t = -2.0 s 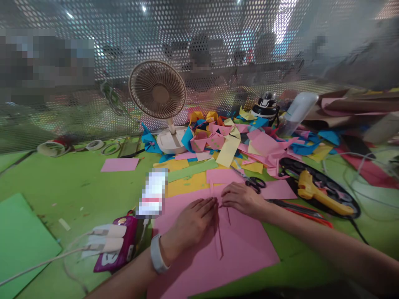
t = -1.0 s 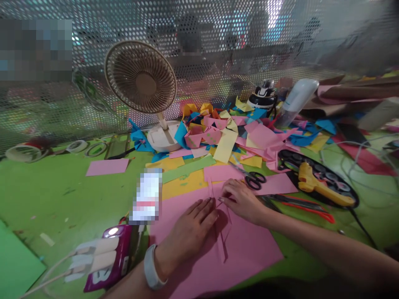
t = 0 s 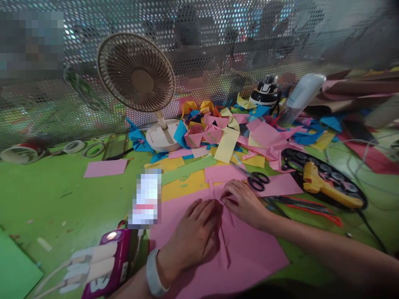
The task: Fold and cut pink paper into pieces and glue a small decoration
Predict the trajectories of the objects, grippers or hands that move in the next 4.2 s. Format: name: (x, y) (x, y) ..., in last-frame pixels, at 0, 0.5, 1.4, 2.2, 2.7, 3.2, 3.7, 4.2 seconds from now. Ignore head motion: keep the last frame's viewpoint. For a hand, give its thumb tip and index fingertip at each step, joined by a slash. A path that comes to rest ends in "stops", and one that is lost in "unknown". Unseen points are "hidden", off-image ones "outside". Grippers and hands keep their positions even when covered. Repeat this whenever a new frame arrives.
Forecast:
left hand: (216, 231)/(224, 210) (216, 229)/(226, 211) (213, 232)/(227, 214) (216, 233)/(227, 218) (228, 205)/(217, 218) (231, 210)/(226, 215) (225, 216)/(223, 224) (218, 219)/(205, 222)

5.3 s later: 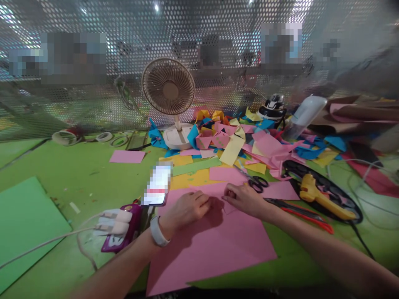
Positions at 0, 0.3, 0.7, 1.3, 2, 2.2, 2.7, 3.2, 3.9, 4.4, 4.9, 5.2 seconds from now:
left hand: (207, 206)/(213, 204) (206, 206)/(213, 202) (209, 205)/(216, 202) (210, 210)/(215, 207) (211, 203)/(210, 207) (210, 204)/(211, 208) (207, 207)/(211, 207) (207, 204)/(209, 204) (215, 229)/(213, 215) (216, 229)/(213, 214) (217, 229)/(213, 217) (216, 226)/(214, 214)
right hand: (224, 198)/(227, 198) (225, 197)/(226, 198) (229, 196)/(227, 195) (223, 203)/(222, 202) (220, 202)/(222, 202) (218, 204)/(223, 202) (216, 204)/(224, 202) (216, 202)/(224, 201) (215, 201)/(224, 202) (213, 201)/(224, 202) (214, 201)/(224, 202) (214, 204)/(224, 203)

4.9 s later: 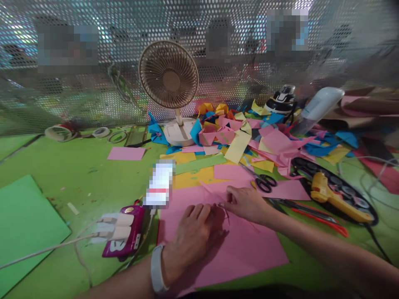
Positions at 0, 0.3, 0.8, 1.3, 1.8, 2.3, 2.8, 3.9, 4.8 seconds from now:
folded pink origami paper: (223, 206) (223, 207) (224, 207) (226, 207) (225, 206) (225, 206) (225, 207) (230, 194) (222, 197)
left hand: (225, 232)/(219, 218) (223, 229)/(221, 215) (223, 230)/(221, 217) (221, 229)/(218, 217) (227, 207)/(221, 221) (223, 212)/(214, 226) (217, 209)/(206, 225) (239, 194)/(232, 203) (226, 193)/(219, 205)
right hand: (220, 202)/(230, 202) (221, 205)/(230, 203) (227, 207)/(231, 207) (223, 207)/(232, 208) (226, 206)/(233, 209) (223, 207)/(232, 207) (223, 206)/(230, 206) (237, 200)/(237, 202) (233, 210)/(222, 209)

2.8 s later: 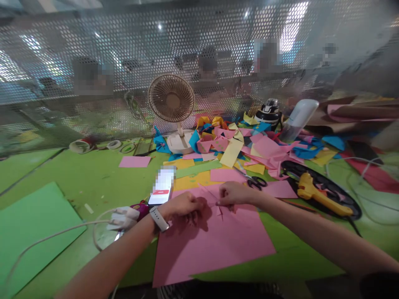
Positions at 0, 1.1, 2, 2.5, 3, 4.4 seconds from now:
folded pink origami paper: (218, 203) (222, 192) (214, 194) (212, 191) (211, 188) (211, 185)
left hand: (211, 205)/(201, 219) (227, 190)/(223, 199) (216, 189)/(211, 200) (215, 190)/(208, 202) (214, 188)/(212, 200) (216, 189)/(218, 190)
right hand: (217, 204)/(224, 205) (229, 198)/(229, 200) (224, 205)/(214, 204) (223, 208)/(215, 205) (220, 203)/(220, 206) (221, 191)/(227, 197)

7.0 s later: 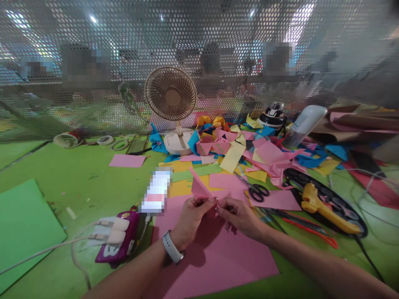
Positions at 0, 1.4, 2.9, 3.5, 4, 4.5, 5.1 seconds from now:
folded pink origami paper: (208, 196) (208, 197) (215, 194) (217, 184) (222, 187) (217, 190) (219, 199)
left hand: (217, 200)/(215, 211) (216, 199)/(214, 213) (225, 210)/(225, 223) (218, 201)/(220, 201) (204, 190)/(210, 198) (208, 192)/(211, 197) (213, 196)/(211, 206)
right hand: (217, 211)/(219, 216) (216, 214)/(219, 221) (223, 206)/(230, 213) (227, 197)/(230, 206) (235, 188)/(234, 196) (224, 206)/(218, 208) (226, 217)/(215, 216)

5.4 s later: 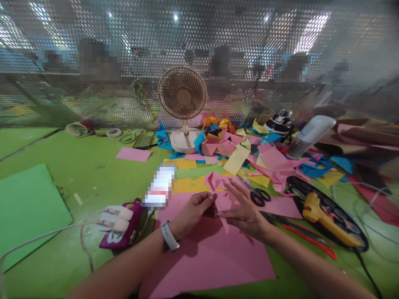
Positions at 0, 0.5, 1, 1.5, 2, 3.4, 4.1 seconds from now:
left hand: (218, 195)/(216, 207) (220, 200)/(222, 206) (220, 202)/(224, 208) (221, 205)/(224, 211) (223, 205)/(225, 211) (217, 199)/(221, 207) (216, 198)/(220, 200)
right hand: (225, 219)/(218, 216) (224, 209)/(224, 217) (224, 208)/(227, 216) (223, 207)/(227, 217) (223, 207)/(225, 217) (222, 205)/(218, 214) (226, 199)/(227, 214)

